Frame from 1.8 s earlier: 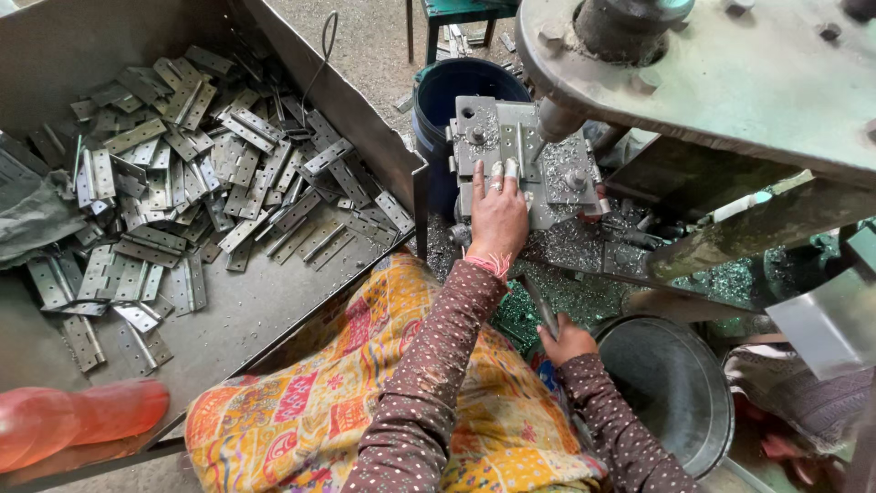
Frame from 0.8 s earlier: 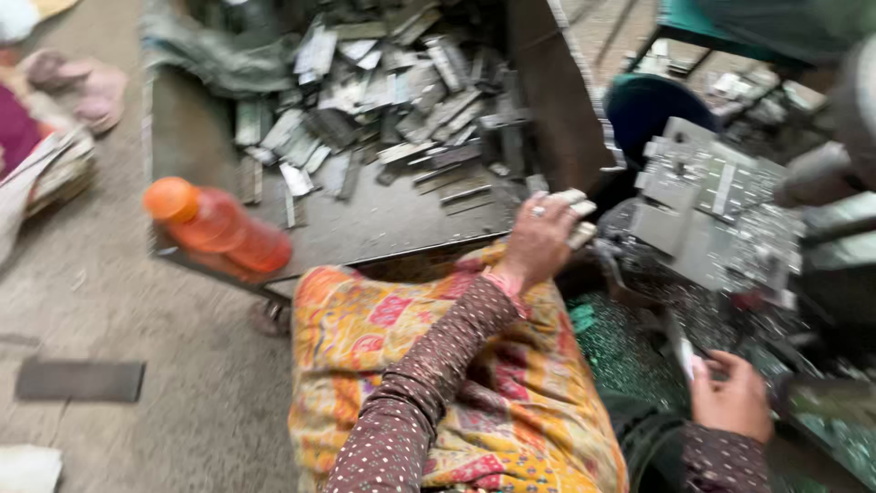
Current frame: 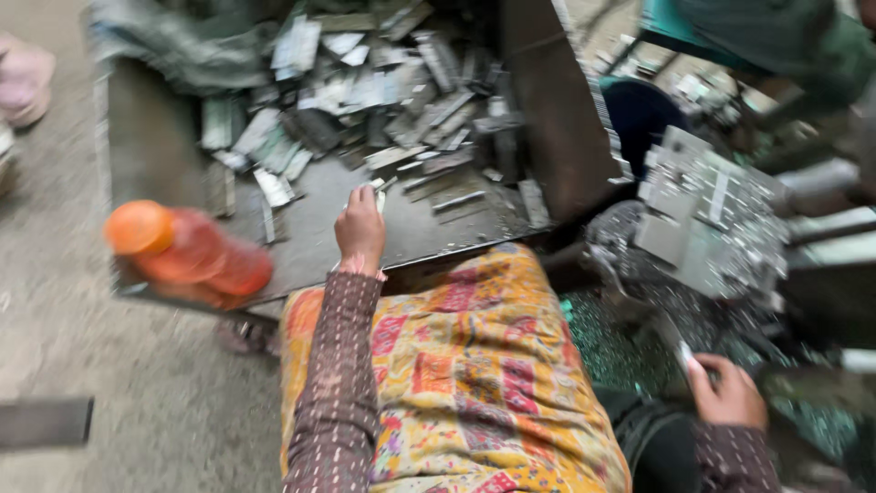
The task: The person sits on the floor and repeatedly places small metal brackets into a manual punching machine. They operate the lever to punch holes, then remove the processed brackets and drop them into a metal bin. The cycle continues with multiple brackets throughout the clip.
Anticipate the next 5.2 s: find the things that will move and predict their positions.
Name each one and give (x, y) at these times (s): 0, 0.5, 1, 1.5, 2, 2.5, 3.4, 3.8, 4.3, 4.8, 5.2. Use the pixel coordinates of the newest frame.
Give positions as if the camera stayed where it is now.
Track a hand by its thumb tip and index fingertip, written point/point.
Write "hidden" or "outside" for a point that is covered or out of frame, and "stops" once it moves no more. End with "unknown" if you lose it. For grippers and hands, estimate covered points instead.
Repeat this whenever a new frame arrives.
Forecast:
metal machine lever: (677, 345) (686, 358) (680, 362) (647, 361) (658, 354) (662, 356) (639, 361) (690, 358) (683, 359) stops
steel hinge with holes: (717, 194) (717, 194) (717, 194) (729, 183) (734, 170) (742, 163) hidden hidden hidden hidden hidden
steel hinge with holes: (375, 196) (693, 252) (696, 255) (701, 237) (709, 222) (714, 213) (720, 190) (703, 274) (720, 252) (682, 241) (698, 244)
left hand: (376, 209)/(372, 193) (706, 317)/(722, 275) (697, 287)/(703, 251) (711, 265)/(705, 235) (706, 260)/(702, 242) (706, 258)/(693, 252) (712, 242)/(694, 239) (703, 316)/(708, 287) (754, 276)/(756, 263) (697, 277)/(685, 239) (700, 275)/(692, 257)
right hand: (691, 366)/(698, 361) (692, 371)/(703, 365) (682, 375)/(695, 369) (641, 378)/(659, 379) (640, 377)/(666, 383) (644, 378)/(668, 384) (624, 377)/(641, 380) (698, 364)/(720, 360) (701, 370)/(724, 365) (703, 371)/(720, 365) (682, 374)/(701, 370)

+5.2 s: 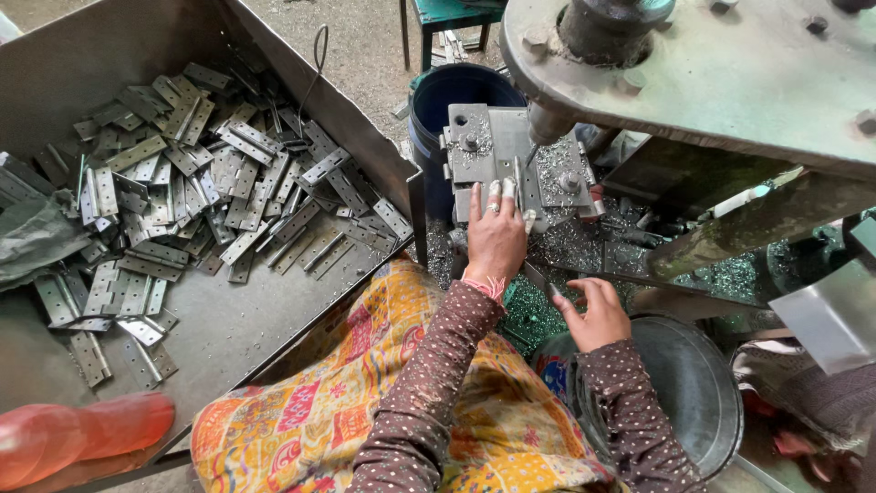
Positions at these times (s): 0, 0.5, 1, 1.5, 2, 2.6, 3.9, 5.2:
steel hinge with holes: (517, 186) (519, 187) (515, 179) (515, 174) (517, 165) (519, 160) (517, 146) (509, 130)
steel hinge with holes: (244, 240) (244, 240) (244, 240) (244, 240) (244, 240) (244, 240) (244, 240) (223, 239)
left hand: (518, 215)/(509, 203) (522, 214)/(511, 201) (525, 211)/(512, 197) (520, 212)/(511, 195) (517, 202)/(510, 190) (520, 200)/(514, 188) (518, 187)/(507, 188) (236, 245)/(214, 227)
right hand: (558, 302)/(573, 289) (541, 329)/(566, 326) (539, 327)/(564, 324) (540, 326)/(563, 325) (544, 325)/(566, 328) (542, 321)/(564, 326) (540, 327)/(560, 325) (558, 307)/(578, 305)

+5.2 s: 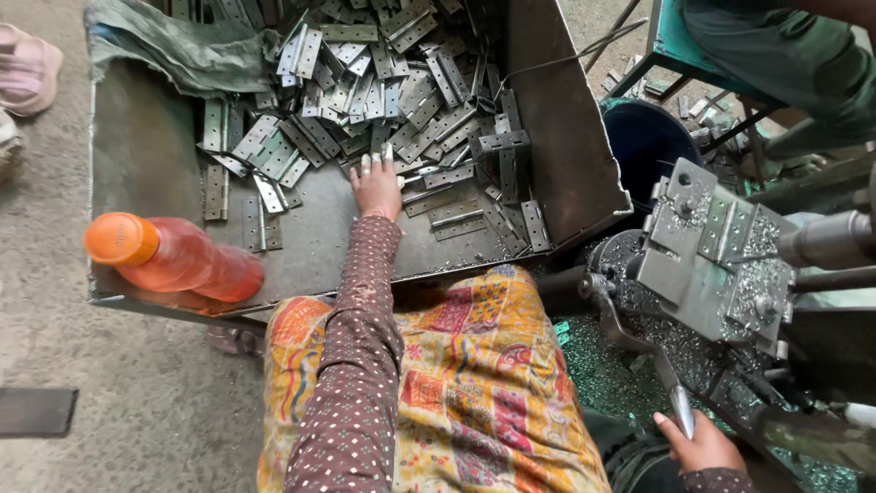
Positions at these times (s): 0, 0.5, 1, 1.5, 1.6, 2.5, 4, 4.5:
metal machine lever: (671, 383) (672, 373) (666, 377) (659, 388) (664, 391) (630, 399) (628, 396) (681, 397)
steel hinge with holes: (404, 170) (393, 198) (395, 201) (728, 311) (768, 328) (767, 309) (777, 251) (778, 344)
left hand: (393, 174)/(386, 147) (376, 217)/(377, 201) (386, 201)/(371, 192) (661, 279)/(650, 257) (682, 307)/(700, 270) (695, 320)/(703, 293) (718, 274)/(703, 265) (700, 360)/(701, 334)
right hand: (658, 417)/(675, 425) (656, 400)/(671, 409) (650, 399)/(669, 411) (643, 408)/(669, 419) (645, 410)/(671, 419) (613, 415)/(626, 418) (619, 412)/(637, 415) (688, 407)/(707, 402)

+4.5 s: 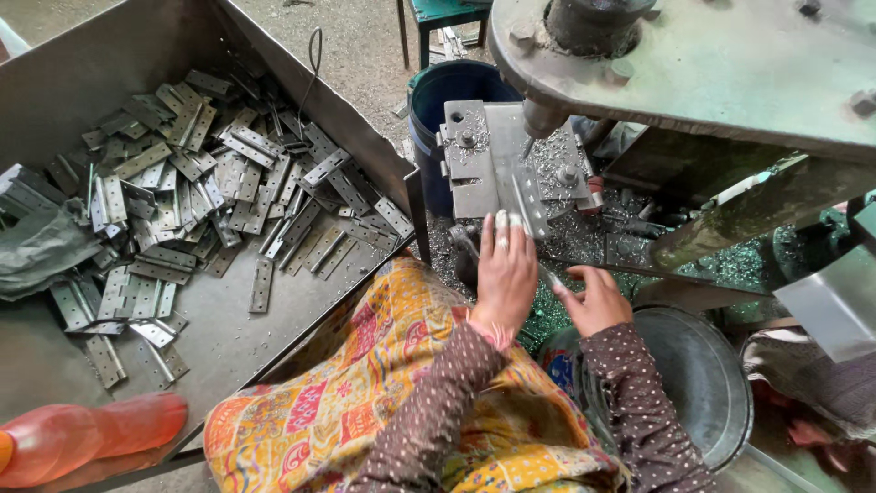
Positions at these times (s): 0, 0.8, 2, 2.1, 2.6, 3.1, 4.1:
metal machine lever: (552, 281) (554, 282) (547, 305) (552, 296) (547, 293) (550, 298) (547, 301)
steel hinge with holes: (524, 205) (501, 174) (518, 180) (518, 179) (515, 161) (512, 142) (510, 132)
left hand: (528, 247)/(517, 227) (510, 189)/(508, 178) (518, 209)/(510, 188) (515, 207)/(509, 190) (514, 195)/(511, 192) (514, 188)/(507, 180) (516, 178)/(505, 175)
right hand: (558, 286)/(574, 271) (569, 284)/(583, 270) (538, 332)/(558, 322) (548, 325)/(572, 311) (546, 321)/(567, 320) stops

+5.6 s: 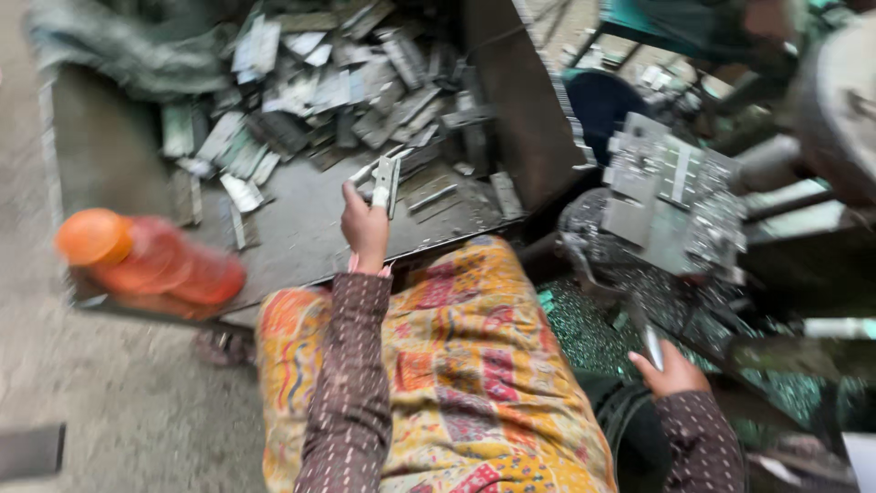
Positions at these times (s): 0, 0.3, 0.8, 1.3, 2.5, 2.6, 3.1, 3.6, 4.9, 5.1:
metal machine lever: (646, 336) (644, 341) (650, 350) (630, 355) (621, 351) (629, 352) (620, 352) (622, 354) (663, 346) (663, 345)
steel hinge with holes: (680, 174) (680, 174) (680, 174) (685, 167) (687, 153) (685, 163) hidden hidden hidden hidden
steel hinge with holes: (387, 185) (630, 226) (709, 253) (707, 234) (701, 215) (699, 223) (696, 200) (701, 182) (667, 225) (678, 238)
left hand: (380, 185)/(359, 179) (594, 215)/(590, 192) (687, 289)/(669, 265) (680, 262)/(679, 234) (673, 255)/(665, 242) (679, 251)/(677, 233) (672, 242)/(655, 245) (680, 225)/(662, 223) (682, 257)/(688, 234) (683, 256)/(674, 217)
right hand: (632, 354)/(652, 354) (631, 361)/(655, 364) (630, 366)/(657, 365) (616, 373)/(633, 381) (608, 369)/(626, 373) (618, 369)/(637, 374) (608, 370)/(629, 373) (610, 373)/(629, 376) (681, 358)/(695, 352) (680, 359)/(692, 353)

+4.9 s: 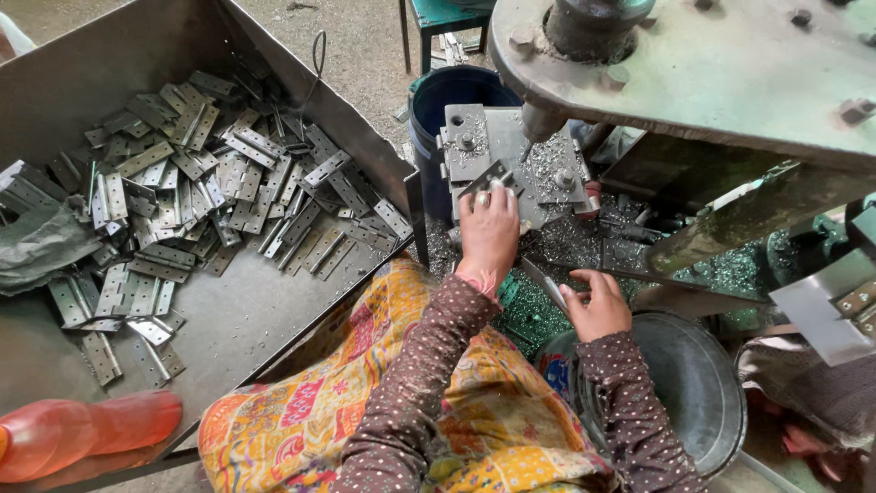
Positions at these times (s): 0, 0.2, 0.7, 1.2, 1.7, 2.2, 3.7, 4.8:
metal machine lever: (547, 285) (548, 284) (550, 286) (541, 307) (543, 304) (544, 302) (559, 278) (554, 283)
steel hinge with holes: (489, 185) (504, 190) (513, 178) (513, 180) (512, 167) (511, 147) (512, 134) (512, 134)
steel hinge with holes: (292, 231) (292, 231) (292, 231) (292, 231) (292, 231) (292, 231) (279, 224) (510, 201)
left hand: (509, 207)/(504, 185) (510, 205)/(487, 176) (516, 214)/(505, 198) (512, 222)/(505, 202) (520, 201)/(507, 187) (514, 181)/(505, 177) (288, 218)/(287, 212) (504, 228)/(491, 191)
right hand: (564, 288)/(576, 276) (564, 289)/(575, 278) (562, 289)/(572, 279) (535, 326)/(554, 321) (539, 324)/(559, 316) (542, 320)/(561, 321) (553, 303)/(569, 299) (544, 307)/(571, 304)

